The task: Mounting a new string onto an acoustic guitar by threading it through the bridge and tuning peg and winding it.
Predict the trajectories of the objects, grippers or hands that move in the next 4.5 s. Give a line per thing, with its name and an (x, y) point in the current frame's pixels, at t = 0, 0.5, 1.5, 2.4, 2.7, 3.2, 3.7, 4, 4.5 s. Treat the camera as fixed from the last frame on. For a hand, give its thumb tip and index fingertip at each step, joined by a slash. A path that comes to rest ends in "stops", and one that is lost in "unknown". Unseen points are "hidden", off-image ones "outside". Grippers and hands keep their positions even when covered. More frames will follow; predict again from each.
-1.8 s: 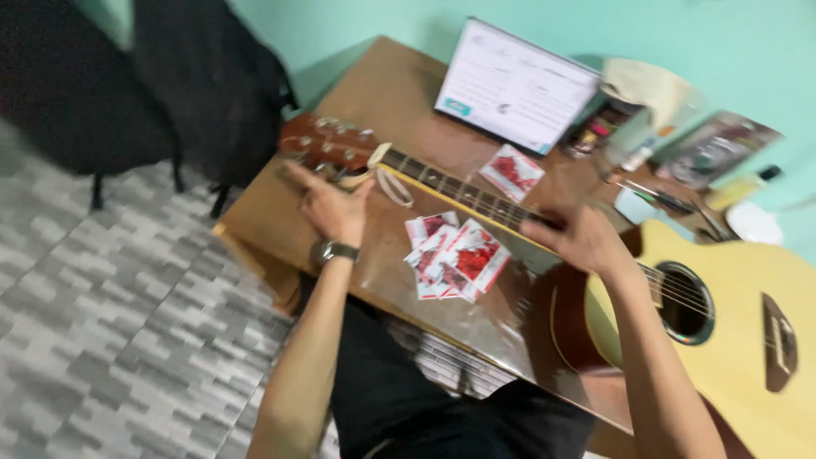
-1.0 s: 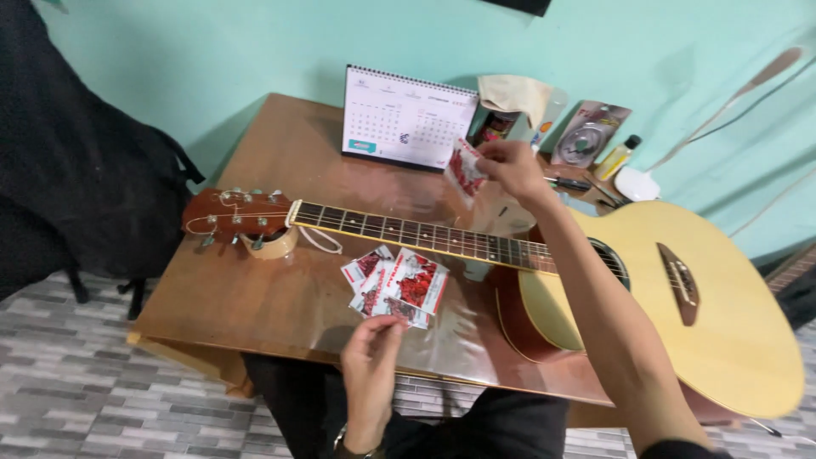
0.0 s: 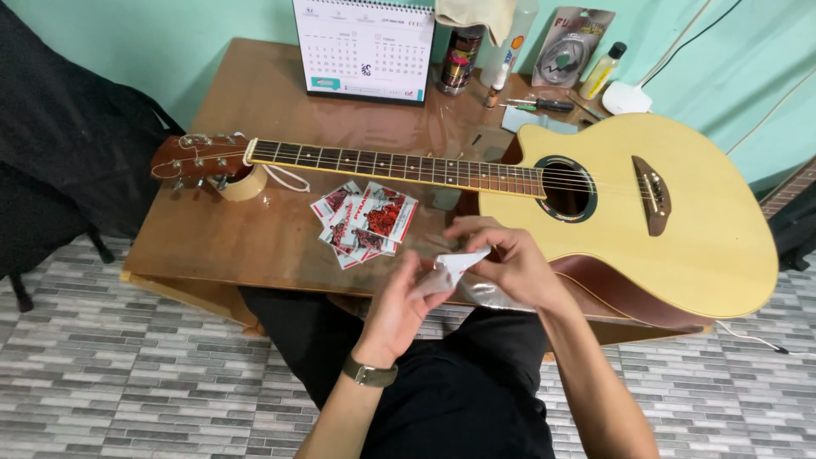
red and white string packet: (449, 272) (424, 268) (404, 274) (385, 262) (378, 213) (355, 207) stops
bronze guitar string: hidden hidden (457, 248) (435, 276) (431, 337) (432, 336) (426, 317) (426, 328) (442, 318)
left hand: (408, 252)/(434, 256) (415, 283)/(409, 271) (386, 304)/(350, 263) (372, 286)/(377, 267) (361, 216)/(334, 209) (429, 325)/(437, 310) (406, 315)/(393, 287) (418, 313)/(426, 310) (377, 289)/(392, 283)
right hand: (459, 268)/(463, 259) (454, 255)/(465, 244) (483, 240)/(476, 254) (455, 270)/(449, 254) (443, 318)/(439, 331) (446, 313)/(452, 331) (445, 315)/(440, 305) (449, 315)/(445, 303) (469, 302)/(470, 298)

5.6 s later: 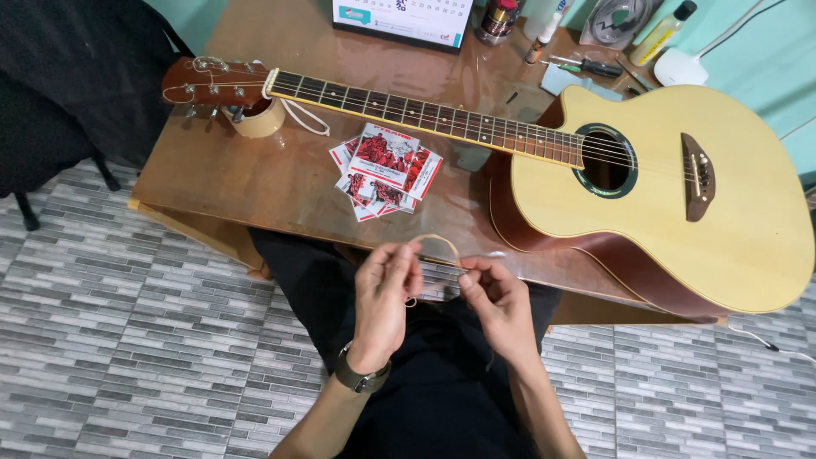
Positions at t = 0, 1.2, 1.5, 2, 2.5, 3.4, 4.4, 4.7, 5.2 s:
bronze guitar string: (435, 261) (469, 295) (464, 290) (471, 290) (470, 292) (454, 286) (439, 285) (421, 285) (380, 281)
left hand: (406, 248)/(421, 247) (446, 291)/(461, 286) (447, 281)/(452, 274) (454, 290)/(433, 248) (463, 299)/(472, 293) (446, 279)/(457, 261) (428, 267)/(437, 264) (377, 239)/(397, 240) (371, 256)/(380, 247)
right hand: (460, 276)/(460, 265) (497, 272)/(476, 272) (499, 274)/(477, 270) (507, 276)/(484, 268) (496, 270)/(476, 269) (482, 266)/(472, 255) (484, 256)/(473, 253) (492, 284)/(491, 286) (603, 265)/(594, 265)

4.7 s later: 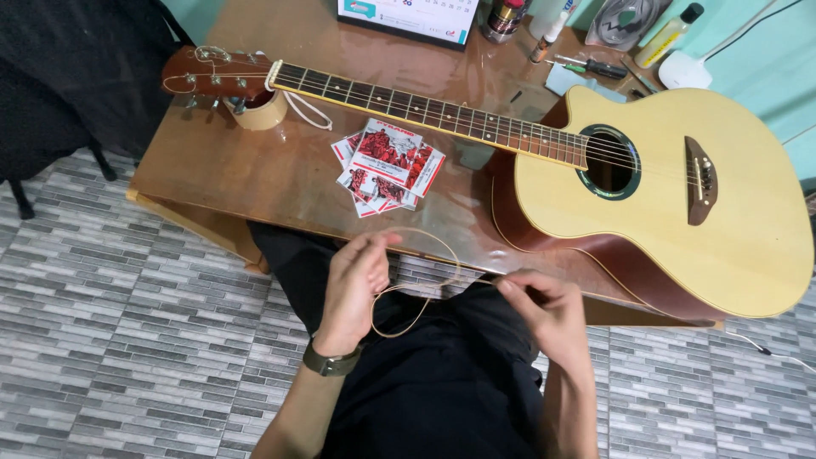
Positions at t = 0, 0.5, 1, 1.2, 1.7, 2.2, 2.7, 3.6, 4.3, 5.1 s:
bronze guitar string: (425, 283) (383, 278) (444, 320) (502, 316) (453, 333) (448, 308) (458, 298) (430, 283) (447, 284) (460, 293)
left hand: (381, 236)/(400, 237) (375, 253)/(384, 244) (359, 247)/(376, 273) (443, 300)/(436, 346) (413, 323)/(404, 332) (407, 294)/(391, 301) (416, 280)/(409, 279) (441, 271)/(433, 277) (441, 280)/(440, 280) (453, 297)/(456, 294)
right hand: (496, 283)/(495, 285) (608, 267)/(599, 266) (552, 316)/(543, 314) (559, 314)/(542, 308) (494, 340)/(489, 345) (491, 328)/(487, 326) (491, 316)/(487, 325) (427, 300)/(433, 285) (453, 292)/(448, 289) (464, 301)/(464, 301)

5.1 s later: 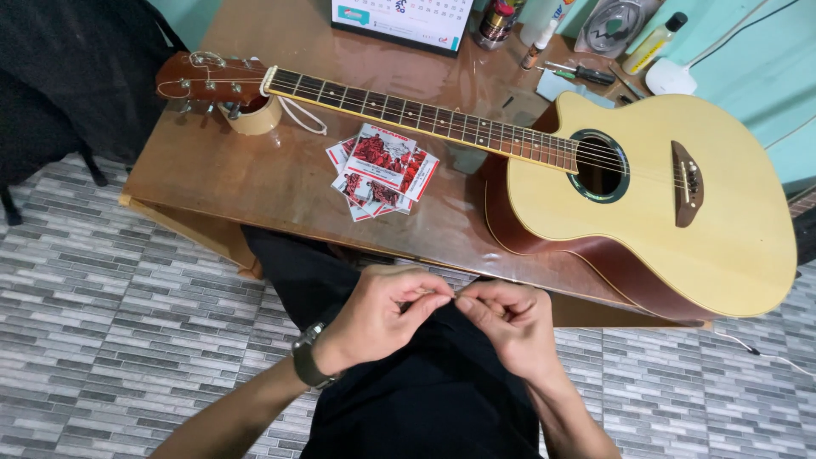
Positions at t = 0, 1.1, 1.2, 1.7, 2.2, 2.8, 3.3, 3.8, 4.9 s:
bronze guitar string: (454, 296) (455, 334) (463, 330) (471, 315) (468, 301) (460, 268) (465, 219) (467, 275) (432, 345)
left hand: (448, 299)/(451, 297) (445, 332)/(445, 338) (454, 331)/(456, 326) (460, 317)/(464, 314) (457, 299)/(459, 299) (455, 279)/(462, 261) (447, 217)/(455, 214) (456, 278)/(458, 275) (428, 346)/(416, 355)
right hand: (458, 303)/(458, 303) (459, 338)/(456, 344) (469, 332)/(470, 337) (476, 320)/(475, 326) (473, 302)/(472, 313) (474, 273)/(470, 264) (475, 232)/(471, 224) (480, 277)/(473, 275) (433, 344)/(457, 351)

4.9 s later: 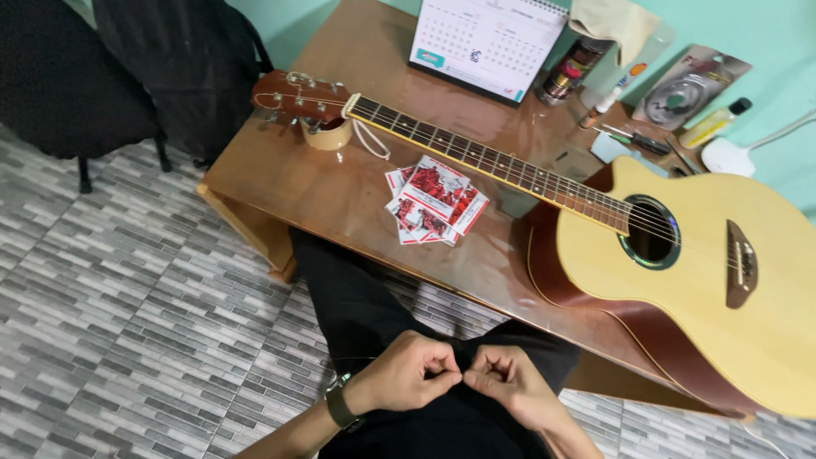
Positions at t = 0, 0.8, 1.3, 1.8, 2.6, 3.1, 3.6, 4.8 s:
bronze guitar string: (463, 376) (464, 341) (475, 342) (472, 343) (489, 340) (487, 365) (499, 352) (496, 331)
left hand: (460, 377)/(447, 383) (457, 337)/(454, 340) (477, 344)/(467, 343) (469, 343)/(458, 345) (484, 342)/(487, 328) (479, 373)/(481, 381) (484, 348)/(492, 348) (481, 337)/(491, 319)
right hand: (462, 376)/(485, 387) (475, 348)/(472, 349) (480, 346)/(477, 349) (475, 348)/(481, 354) (494, 349)/(493, 351) (493, 368)/(492, 372) (500, 353)/(502, 368) (518, 349)/(516, 355)

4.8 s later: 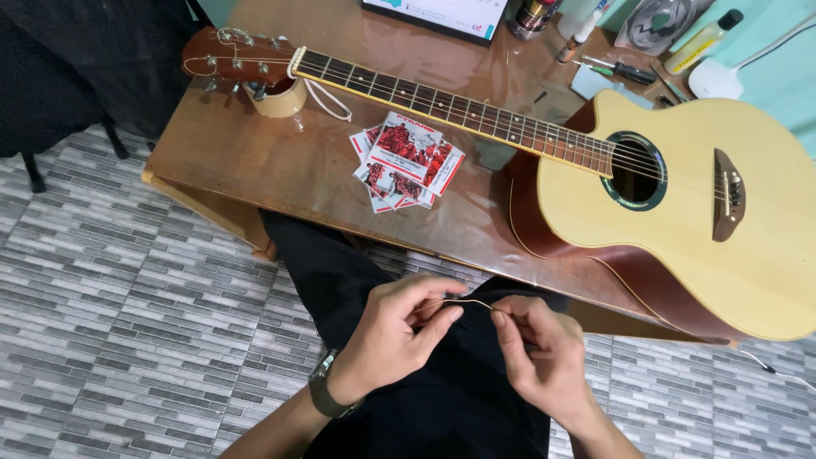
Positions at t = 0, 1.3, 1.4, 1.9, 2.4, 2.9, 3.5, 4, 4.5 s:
bronze guitar string: (474, 301) (469, 309) (471, 317) (482, 310) (483, 314) (481, 314) (479, 305) (482, 326) (483, 320)
left hand: (459, 310)/(467, 290) (457, 313)/(455, 311) (464, 322)/(456, 319) (473, 316)/(475, 310) (473, 321)/(478, 316) (473, 325)/(478, 312) (471, 307)/(472, 311) (476, 327)/(479, 324) (472, 319)/(471, 321)
right hand: (499, 316)/(498, 322) (478, 315)/(477, 322) (480, 319)/(481, 330) (494, 320)/(492, 321) (496, 318)/(493, 320) (498, 321)/(499, 323) (483, 319)/(484, 310) (491, 328)/(488, 334) (494, 318)/(491, 320)

